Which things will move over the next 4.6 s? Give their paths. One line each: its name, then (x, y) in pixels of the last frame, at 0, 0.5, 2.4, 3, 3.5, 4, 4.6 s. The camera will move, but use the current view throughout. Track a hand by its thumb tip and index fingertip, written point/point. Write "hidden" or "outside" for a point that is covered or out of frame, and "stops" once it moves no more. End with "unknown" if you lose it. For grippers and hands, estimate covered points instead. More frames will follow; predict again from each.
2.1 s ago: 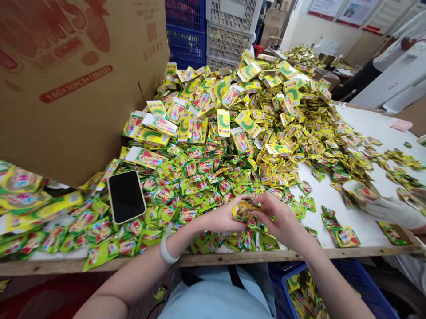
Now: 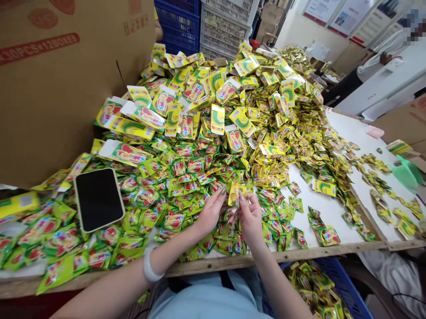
small yellow candy box: (124, 153) (124, 153) (143, 147) (229, 206) (229, 214) (233, 216) (234, 212)
bunch of candy sachets: (238, 191) (230, 196) (268, 207) (238, 200) (237, 207) hidden hidden
left hand: (228, 190)/(234, 190) (237, 196)/(237, 190) (161, 147)/(161, 135) (243, 225)/(244, 196) (239, 239)/(244, 203) (237, 243)/(241, 240) (234, 235)/(236, 189)
right hand: (242, 197)/(244, 200) (231, 204)/(234, 206) (265, 209)/(266, 207) (241, 206)/(237, 202) (236, 212)/(236, 212) (243, 216)/(234, 221) (250, 210)/(245, 214)

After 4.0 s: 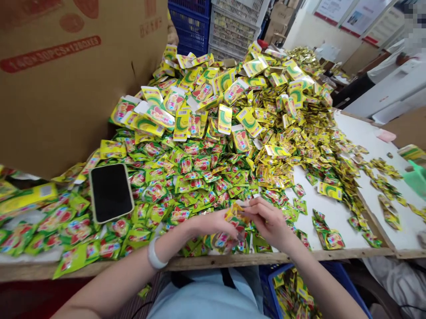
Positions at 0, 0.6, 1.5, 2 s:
small yellow candy box: (235, 215) (236, 212) (347, 209) (347, 209)
left hand: (238, 242)/(243, 239) (236, 234)/(238, 189) (230, 192)/(229, 183) (228, 189)/(222, 185)
right hand: (245, 216)/(236, 220) (252, 210)/(247, 214) (262, 168)/(261, 171) (247, 178)/(247, 172)

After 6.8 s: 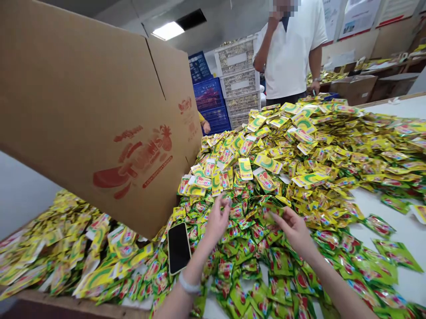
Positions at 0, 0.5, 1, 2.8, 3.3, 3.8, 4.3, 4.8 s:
small yellow candy box: (217, 182) (235, 188) (250, 216) (271, 248) hidden hidden hidden hidden
bunch of candy sachets: (273, 218) (275, 213) (265, 232) hidden hidden hidden hidden hidden
bunch of candy sachets: hidden hidden hidden hidden hidden hidden (303, 237) (272, 235)
left hand: (231, 207)/(226, 194) (219, 190)/(223, 189) (253, 215)/(253, 201) (290, 273)/(289, 239) outside outside (265, 227)/(275, 221) (276, 240)/(276, 234)
right hand: (272, 216)/(275, 221) (279, 215)/(272, 205) (268, 230)/(265, 227) (277, 251)/(276, 255) (369, 196)/(380, 190) (318, 203)/(325, 203) (309, 236)/(309, 237) (279, 237)/(282, 242)

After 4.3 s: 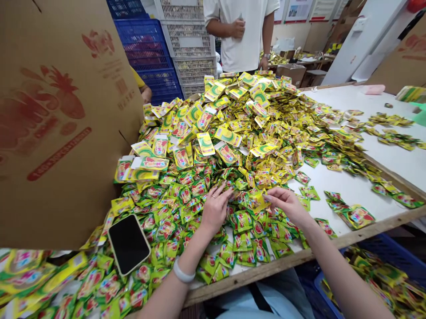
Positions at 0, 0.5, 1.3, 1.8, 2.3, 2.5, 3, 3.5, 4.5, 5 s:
small yellow candy box: (150, 164) (150, 164) (150, 164) (146, 163) (225, 200) (235, 210) (234, 211) (253, 226) (307, 190) (330, 174)
bunch of candy sachets: (260, 200) (234, 205) (234, 216) (254, 206) (249, 193) (236, 193) (238, 205) hidden hidden hidden
left hand: (228, 200)/(236, 193) (238, 208)/(237, 204) (232, 215)/(224, 194) (149, 162)/(133, 166) (236, 205)/(230, 193) (246, 214)/(239, 196) (246, 224)/(237, 190) (262, 236)/(243, 196) (222, 192)/(227, 186) (226, 197)/(230, 203)
right hand: (265, 198)/(264, 199) (241, 205)/(243, 209) (239, 217)/(244, 220) (254, 206)/(254, 209) (249, 194)/(249, 190) (240, 194)/(237, 191) (242, 210)/(234, 207) (268, 210)/(267, 217) (309, 173)/(319, 168) (263, 185)/(267, 188)

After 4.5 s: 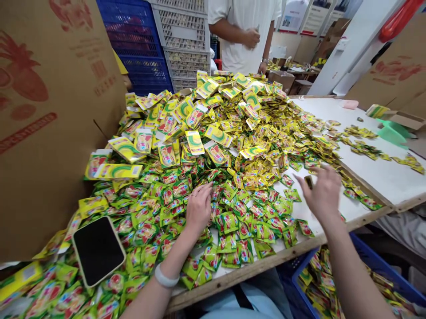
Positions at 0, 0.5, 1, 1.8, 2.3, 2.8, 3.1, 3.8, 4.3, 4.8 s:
small yellow candy box: (294, 190) (313, 176) stops
small yellow candy box: (195, 142) (195, 142) (195, 142) (197, 150) (221, 212) (223, 222) (222, 222) (231, 232) (237, 235) (241, 233)
bunch of candy sachets: hidden (245, 191) (225, 209) (259, 201) (228, 191) (229, 208) (229, 209) hidden hidden hidden
left hand: (209, 194)/(215, 187) (213, 199)/(217, 205) (226, 214)/(224, 201) (197, 164)/(201, 156) (230, 227)/(228, 224) (233, 242)/(226, 232) (229, 244)/(226, 232) (232, 257)/(241, 219) (234, 258)/(244, 223) (243, 256)/(242, 212)
right hand: (294, 177)/(302, 173) (251, 188)/(254, 191) (225, 213)/(224, 205) (257, 203)/(257, 203) (225, 197)/(227, 194) (228, 212)/(227, 215) (230, 213)/(229, 212) (235, 236)/(238, 246) (240, 228)/(240, 234) (249, 229)/(248, 235)

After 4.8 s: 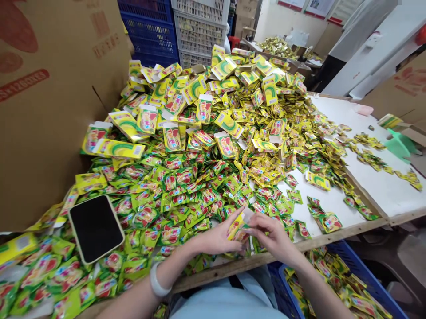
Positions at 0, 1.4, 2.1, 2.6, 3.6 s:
small yellow candy box: (240, 226) (347, 172) stops
small yellow candy box: (226, 145) (226, 145) (226, 145) (227, 127) (251, 187)
bunch of candy sachets: hidden (244, 196) (273, 196) (263, 194) (280, 181)
left hand: (246, 251)/(246, 208) (252, 207)/(246, 189) unknown
right hand: (254, 227)/(252, 232) (250, 198)/(255, 201) (268, 206)/(263, 198) (261, 203)/(256, 193) (280, 185)/(276, 183)

